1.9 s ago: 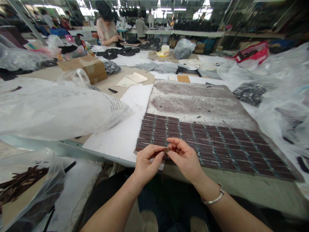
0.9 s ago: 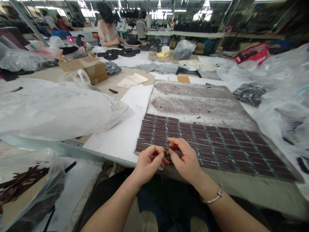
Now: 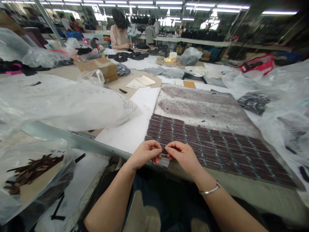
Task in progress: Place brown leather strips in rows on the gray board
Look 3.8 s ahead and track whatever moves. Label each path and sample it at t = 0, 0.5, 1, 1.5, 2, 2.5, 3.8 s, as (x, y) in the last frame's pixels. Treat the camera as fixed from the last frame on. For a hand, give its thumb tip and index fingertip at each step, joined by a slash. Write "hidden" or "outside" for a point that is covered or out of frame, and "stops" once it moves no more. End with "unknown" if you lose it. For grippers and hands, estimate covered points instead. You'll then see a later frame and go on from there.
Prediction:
brown leather strip: (164, 151) (156, 144) (150, 140) (151, 144) stops
left hand: (163, 149)/(161, 150) (155, 141)/(153, 143) (146, 138)/(146, 142) (147, 142)/(146, 145) (144, 141)/(144, 140) (135, 139)/(143, 136) (142, 144)/(150, 143)
right hand: (166, 148)/(166, 150) (158, 139)/(158, 141) (155, 139)/(155, 143) (156, 143)/(157, 146) (156, 143)/(157, 146) (166, 141)/(160, 137) (160, 145)/(157, 139)

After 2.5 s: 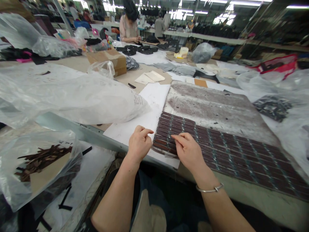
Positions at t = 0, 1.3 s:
left hand: (145, 136)/(153, 134) (152, 142)/(159, 142)
right hand: (178, 141)/(171, 136) (171, 145)/(167, 138)

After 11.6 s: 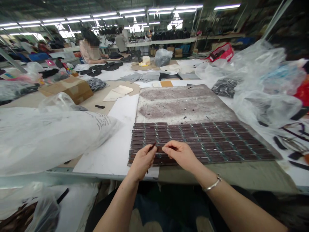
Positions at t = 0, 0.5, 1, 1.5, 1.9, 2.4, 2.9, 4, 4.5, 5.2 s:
bunch of brown leather strips: (152, 148) (148, 151) (135, 145) (118, 146) (117, 149) hidden hidden hidden hidden hidden
brown leather strip: (160, 150) (156, 152) (158, 147) (152, 152) (147, 151) (144, 156) (147, 156) stops
left hand: (158, 147)/(158, 151) (155, 149)/(155, 153) (137, 142)/(140, 144) (121, 146)/(125, 145) (120, 148)/(124, 149) (131, 158)/(137, 158) (135, 159)/(143, 156) (135, 159)/(143, 156) (137, 161)/(145, 156) (138, 161)/(145, 156)
right hand: (164, 149)/(164, 151) (160, 151)/(160, 152) (166, 146)/(167, 149) (159, 151)/(160, 155) (153, 150)/(155, 153) (155, 154)/(156, 157) (156, 154)/(156, 158) (156, 153)/(155, 156) (156, 153)/(156, 157) (158, 155)/(159, 158)

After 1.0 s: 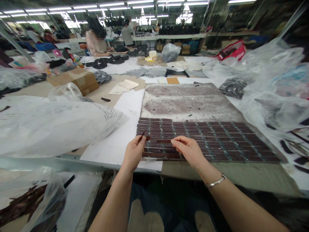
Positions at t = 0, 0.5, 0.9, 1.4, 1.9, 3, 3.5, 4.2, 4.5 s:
bunch of brown leather strips: (141, 138) (125, 137) (124, 140) hidden hidden hidden hidden hidden hidden
brown leather strip: (163, 141) (158, 146) (152, 144) (149, 149) (152, 150) stops
left hand: (143, 135)/(146, 137) (128, 138)/(131, 138) (127, 140)/(130, 141) (136, 151)/(142, 151) (140, 152)/(147, 150) (140, 152)/(147, 150) (142, 153)/(149, 149) stops
right hand: (172, 141)/(172, 145) (164, 145)/(164, 149) (159, 144)/(159, 147) (160, 148)/(160, 152) (161, 149)/(160, 152) (160, 148)/(159, 150) (161, 148)/(160, 151) (163, 149)/(163, 153) (163, 150)/(164, 153)

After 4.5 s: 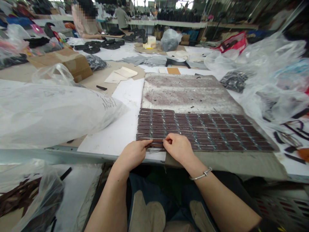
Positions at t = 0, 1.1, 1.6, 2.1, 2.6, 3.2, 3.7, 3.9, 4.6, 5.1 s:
bunch of brown leather strips: hidden hidden (134, 132) (163, 139) (160, 136) hidden hidden hidden hidden hidden
left hand: (146, 146)/(152, 140) (145, 139)/(149, 134) (142, 131)/(145, 129) (169, 141)/(170, 134) (166, 137)/(166, 131) (158, 144)/(165, 140) (156, 143)/(161, 138) (156, 143)/(161, 138) (155, 142)/(161, 137) (159, 147)/(166, 142)
right hand: (166, 140)/(167, 143) (169, 143)/(163, 141) (173, 136)/(169, 133) (176, 138)/(172, 142) (180, 138)/(181, 144) (180, 138)/(180, 144) (177, 138)/(178, 144) (177, 137)/(178, 144) (177, 138)/(178, 145) (180, 137)/(181, 144)

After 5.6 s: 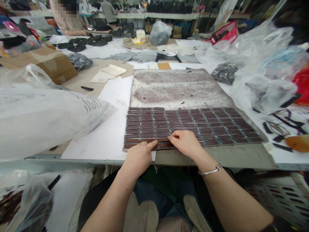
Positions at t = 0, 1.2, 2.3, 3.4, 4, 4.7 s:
brown leather strip: hidden hidden hidden (178, 135) (179, 143) (177, 144)
left hand: (148, 148)/(156, 141) (149, 149)/(156, 142) (148, 149)/(156, 141) (177, 142)/(177, 131) (162, 144)/(170, 143) (164, 150)/(171, 146)
right hand: (171, 137)/(171, 141) (172, 138)/(173, 141) (176, 143)/(169, 143) (182, 137)/(179, 140) (191, 140)/(190, 146) (185, 141)/(185, 147)

